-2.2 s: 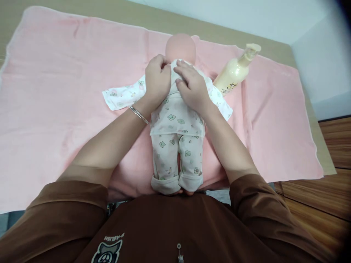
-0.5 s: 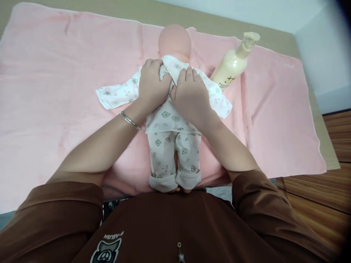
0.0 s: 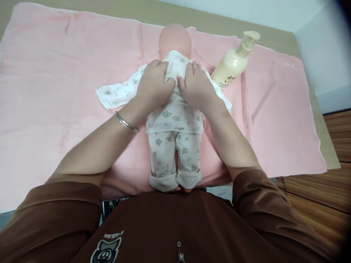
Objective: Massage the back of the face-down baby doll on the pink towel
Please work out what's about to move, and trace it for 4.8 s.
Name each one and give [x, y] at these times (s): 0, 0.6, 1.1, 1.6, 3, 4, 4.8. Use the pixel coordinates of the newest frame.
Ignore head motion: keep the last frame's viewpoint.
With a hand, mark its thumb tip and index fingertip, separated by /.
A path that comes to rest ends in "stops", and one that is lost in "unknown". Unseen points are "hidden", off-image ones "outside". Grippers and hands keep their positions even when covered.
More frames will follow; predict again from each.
left hand: [176, 79]/[169, 82] [176, 84]/[176, 84] [168, 76]/[169, 65] [173, 73]/[167, 65] [174, 77]/[175, 72] [169, 76]/[172, 79] [170, 71]/[167, 67]
right hand: [179, 76]/[187, 65] [182, 69]/[184, 71] [177, 71]/[183, 74] [177, 69]/[185, 73] [181, 66]/[183, 73] [179, 73]/[182, 70] [177, 68]/[185, 72]

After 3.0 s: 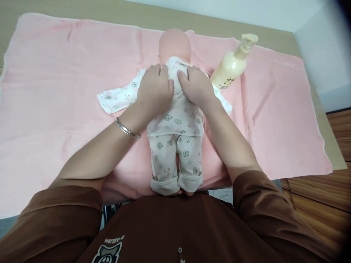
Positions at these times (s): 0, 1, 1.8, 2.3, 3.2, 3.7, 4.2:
left hand: [174, 81]/[174, 75] [169, 79]/[172, 83] [170, 74]/[166, 70] [169, 73]/[167, 68] [162, 70]/[164, 81] [167, 81]/[170, 88] [167, 84]/[173, 84]
right hand: [180, 70]/[183, 76] [178, 77]/[182, 73] [177, 71]/[184, 75] [178, 72]/[185, 76] [173, 83]/[176, 74] [180, 76]/[186, 70] [183, 70]/[183, 79]

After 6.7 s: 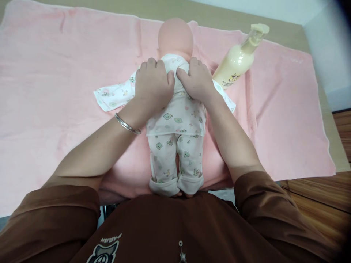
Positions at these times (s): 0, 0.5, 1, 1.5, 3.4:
left hand: [170, 74]/[168, 73] [164, 69]/[169, 78] [169, 74]/[172, 82] [178, 77]/[176, 76] [145, 62]/[151, 50]

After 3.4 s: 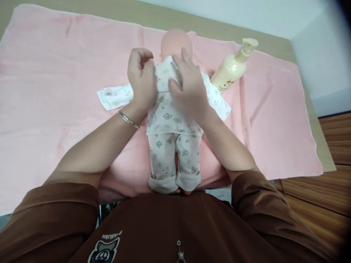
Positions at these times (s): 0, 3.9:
left hand: [147, 67]/[153, 57] outside/[247, 21]
right hand: [177, 80]/[171, 59] [249, 29]/[227, 41]

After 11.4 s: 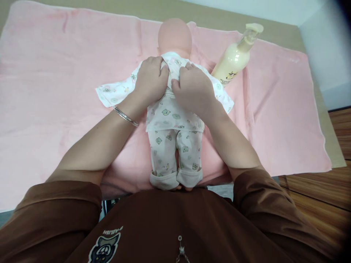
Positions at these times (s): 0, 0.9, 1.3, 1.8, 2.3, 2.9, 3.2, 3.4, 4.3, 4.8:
left hand: [168, 68]/[167, 74] [169, 78]/[174, 75] [164, 67]/[171, 66] [167, 77]/[175, 74] [167, 71]/[169, 63] [166, 69]/[165, 66] [169, 71]/[167, 66] [168, 80]/[173, 79] [166, 69]/[167, 78] [171, 76]/[173, 82]
right hand: [177, 78]/[178, 80] [183, 63]/[182, 76] [175, 75]/[180, 70] [182, 62]/[185, 71] [178, 70]/[183, 76] [176, 66]/[184, 70] [178, 67]/[184, 71] [178, 64]/[185, 70] [179, 69]/[184, 73] [179, 64]/[184, 72]

